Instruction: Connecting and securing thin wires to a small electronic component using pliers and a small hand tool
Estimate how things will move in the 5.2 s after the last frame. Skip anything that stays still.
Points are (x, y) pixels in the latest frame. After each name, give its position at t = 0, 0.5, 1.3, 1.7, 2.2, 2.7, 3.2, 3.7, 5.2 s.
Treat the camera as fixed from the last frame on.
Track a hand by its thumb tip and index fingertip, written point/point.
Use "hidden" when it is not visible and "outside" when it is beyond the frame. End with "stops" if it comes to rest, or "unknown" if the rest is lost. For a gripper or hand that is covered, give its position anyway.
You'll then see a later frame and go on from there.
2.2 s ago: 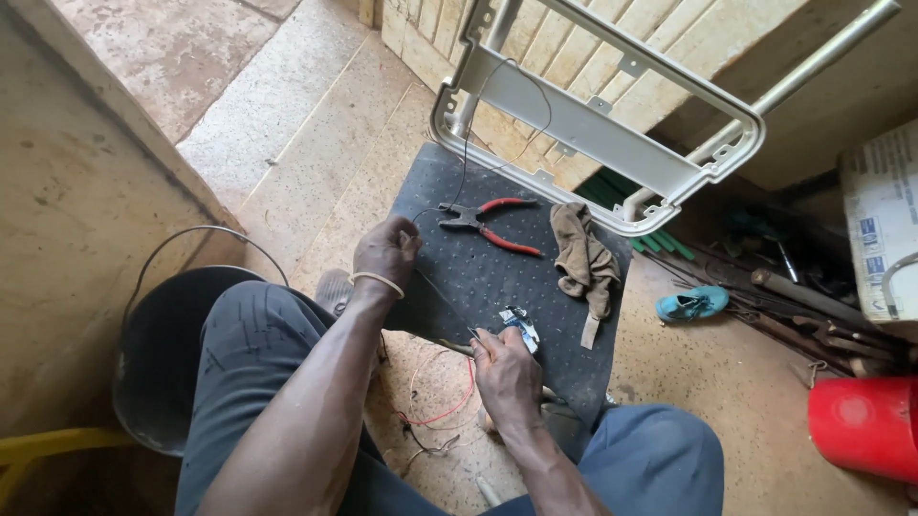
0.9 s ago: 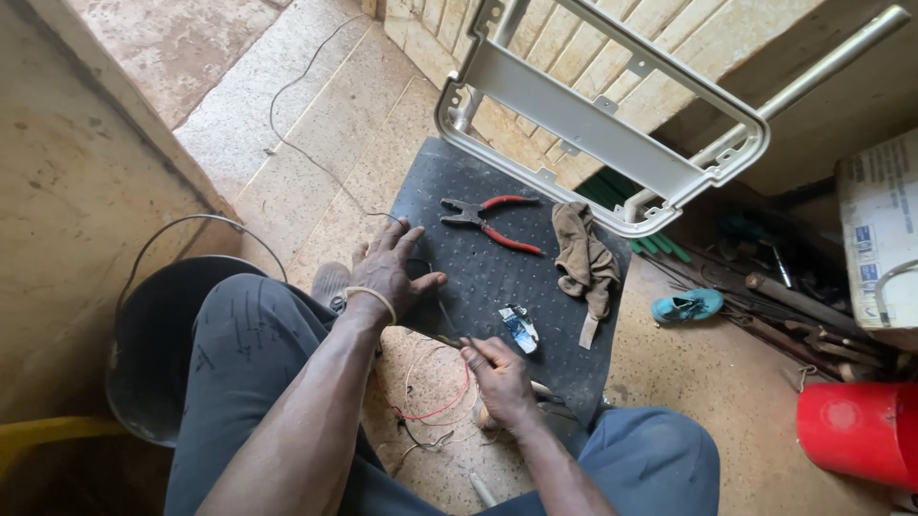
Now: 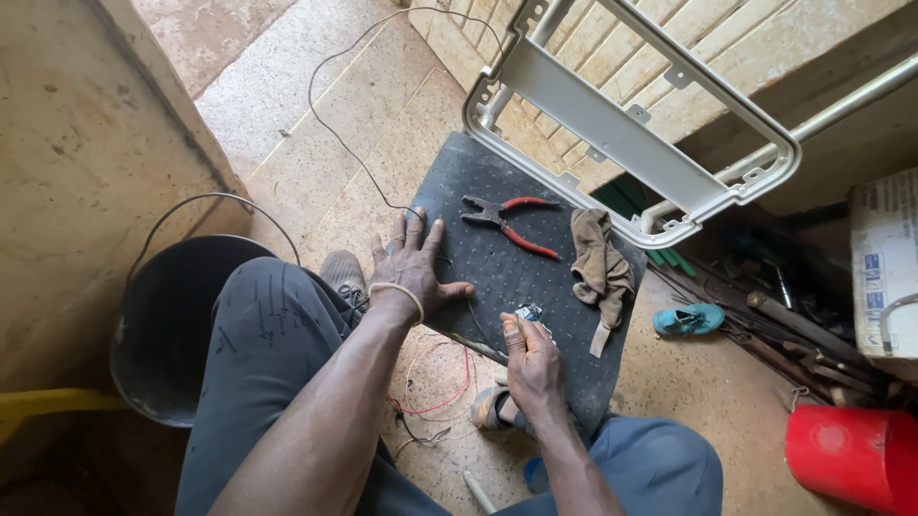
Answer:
small blue cutter blade: (512, 321) (504, 310) (500, 304) (502, 298) (474, 270) (460, 258) (460, 260) (461, 264) (467, 280)
left hand: (475, 294)/(438, 220) (476, 287)/(437, 221) (473, 292)/(444, 242) stops
right hand: (509, 326)/(504, 320) (496, 318)/(482, 314) (490, 311)/(479, 319) (491, 304)/(484, 295) (478, 278)/(477, 266) (467, 265)/(465, 256) (467, 268)/(464, 258) (468, 271)/(463, 261) (472, 291)/(467, 278)

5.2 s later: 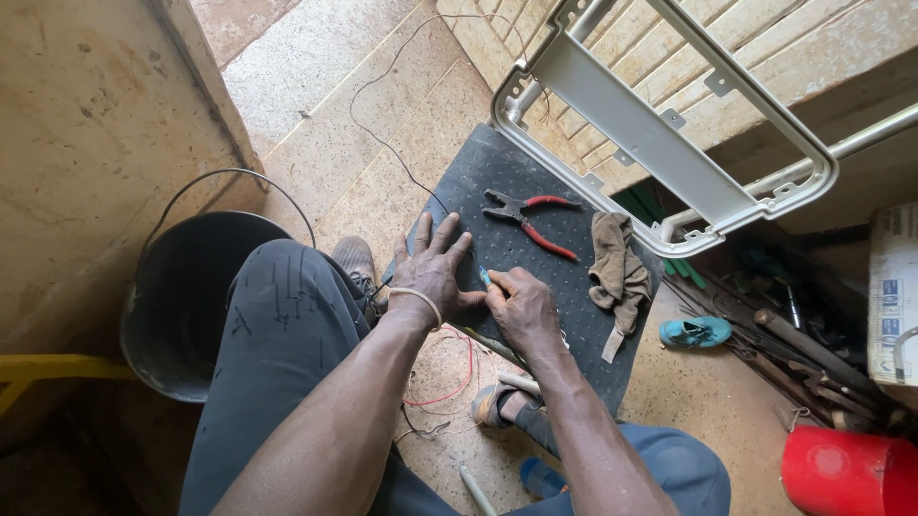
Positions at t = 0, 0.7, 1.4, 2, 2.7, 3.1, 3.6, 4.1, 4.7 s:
small blue cutter blade: (486, 278) (488, 288) (489, 291) (488, 295) (492, 304) (495, 310) (496, 315) (500, 323) (506, 332)
left hand: (489, 303)/(466, 238) (489, 309)/(466, 239) (478, 277)/(468, 239) stops
right hand: (491, 289)/(486, 275) (495, 297)/(491, 283) (497, 304)/(492, 289) (494, 308)/(489, 295) (499, 319)/(494, 304) (501, 322)/(496, 308) (503, 330)/(498, 315) (506, 335)/(500, 318) (513, 344)/(506, 330)

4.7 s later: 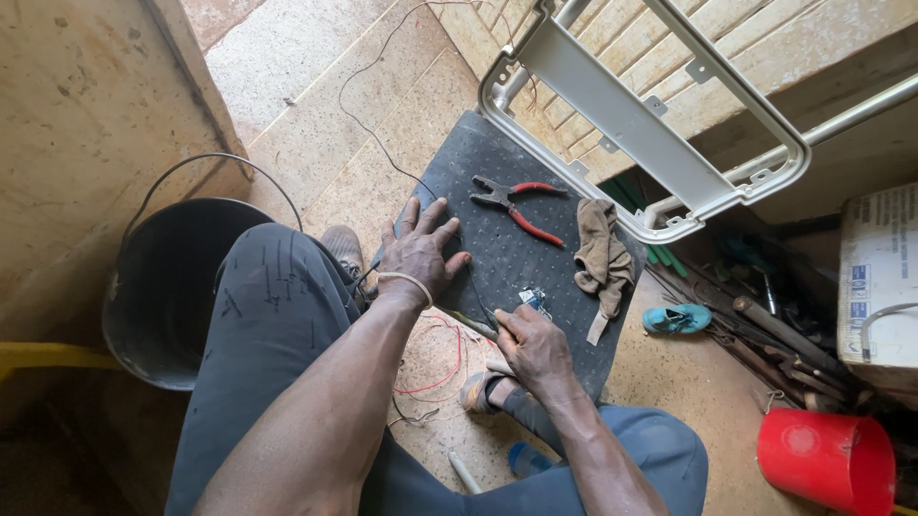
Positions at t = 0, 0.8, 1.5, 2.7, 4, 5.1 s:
thin black wire: (393, 163) (388, 178) (417, 157) (422, 150) stops
small blue cutter blade: (493, 318) (505, 319) hidden (478, 276) (482, 284) (491, 301)
left hand: (469, 259)/(455, 225) (472, 253)/(459, 226) (463, 230)/(464, 220) (472, 251)/(464, 215) stops
right hand: (501, 329)/(494, 316) (511, 330)/(506, 322) (485, 331)/(480, 323) (485, 287)/(483, 278) (489, 296)/(485, 287) (498, 313)/(492, 301)

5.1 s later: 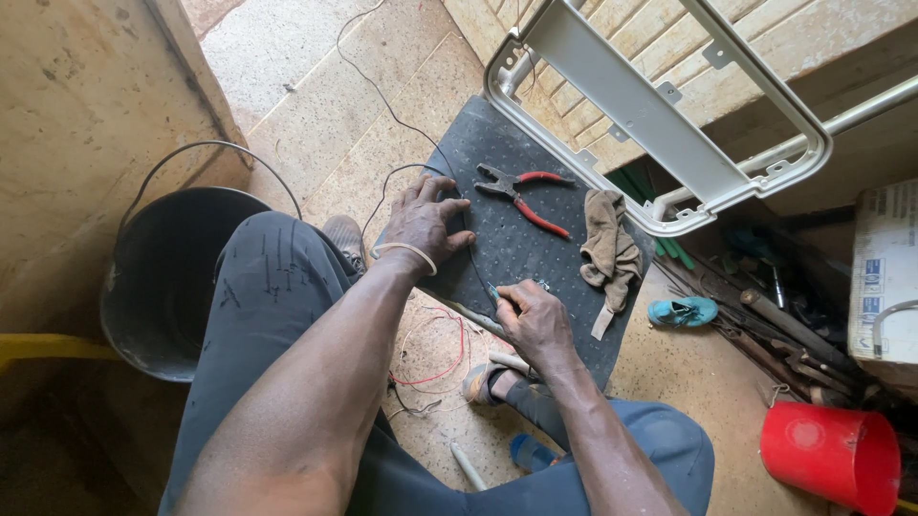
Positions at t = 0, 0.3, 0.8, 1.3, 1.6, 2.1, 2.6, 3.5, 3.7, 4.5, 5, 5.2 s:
small blue cutter blade: (493, 292) (495, 297) (497, 303) (501, 308) (505, 312) (491, 299) (495, 285) (491, 275) (491, 273) (491, 277) (492, 283) (492, 286)
left hand: (473, 241)/(467, 205) (473, 242)/(467, 206) (474, 241)/(467, 204) (474, 240)/(468, 204) (470, 235)/(464, 197) (468, 223)/(467, 207) (480, 245)/(468, 206) stops
right hand: (500, 305)/(495, 292) (502, 309)/(497, 297) (504, 317)/(499, 302) (508, 320)/(503, 309) (512, 324)/(507, 312) (493, 309)/(491, 297) (497, 295)/(495, 287) (496, 288)/(492, 278) (496, 287)/(493, 277) (493, 290)/(489, 282) (496, 298)/(491, 291) (497, 301)/(492, 294)

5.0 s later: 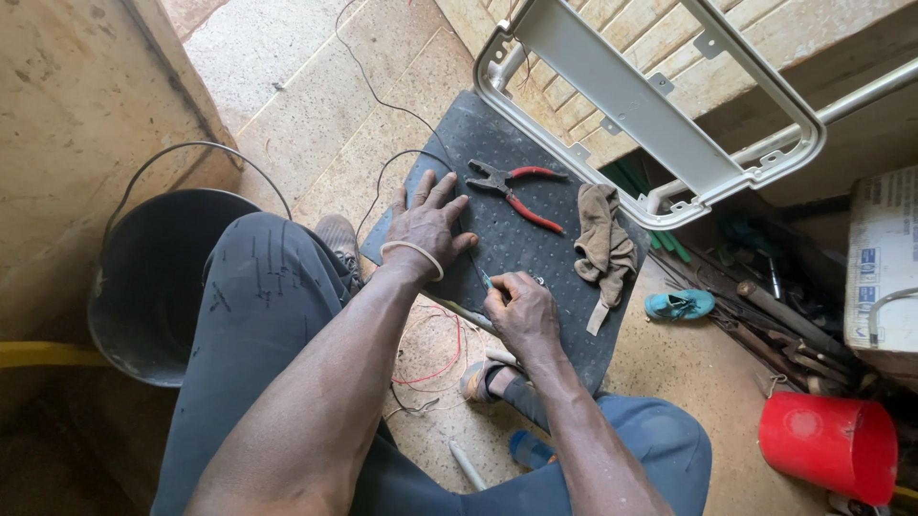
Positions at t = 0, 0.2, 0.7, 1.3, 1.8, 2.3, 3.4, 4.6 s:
thin black wire: (430, 126) (429, 126) (428, 127) (441, 165) (460, 192) (441, 258) (469, 268) (394, 221)
small blue cutter blade: (488, 281) (489, 284) (491, 294) (507, 267) (521, 263) stops
left hand: (476, 242)/(464, 202) (477, 242)/(464, 201) (476, 243)/(463, 201) (448, 243)/(440, 203) (447, 290)/(443, 270) (509, 430)/(535, 418) (553, 323)/(556, 326) (430, 216)/(422, 242)
right hand: (493, 295)/(488, 288) (493, 298)/(488, 291) (497, 309)/(491, 299) (498, 279)/(498, 271) (499, 292)/(494, 281) (543, 283)/(538, 265) (570, 320)/(580, 264) (509, 320)/(501, 295)

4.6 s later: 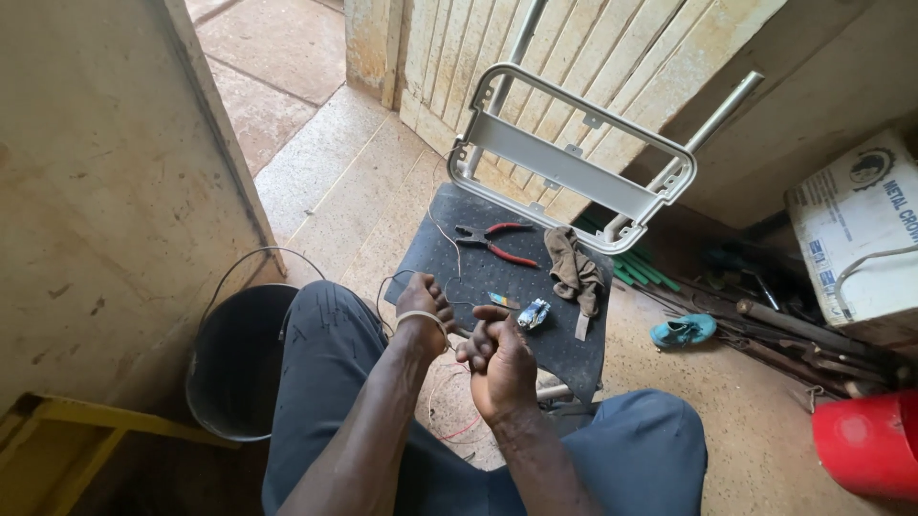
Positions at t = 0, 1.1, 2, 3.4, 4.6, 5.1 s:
thin black wire: (402, 275) (449, 279) (463, 278) (458, 287) stops
left hand: (428, 273)/(425, 292) (378, 237)/(375, 255) (471, 285)/(471, 304) (432, 255)/(429, 264) (473, 305)/(457, 267) (479, 312)/(451, 257)
right hand: (489, 326)/(479, 309) (683, 319)/(669, 305) (516, 286)/(506, 293) (509, 338)/(502, 331) (509, 335)/(507, 332) (512, 319)/(514, 309)

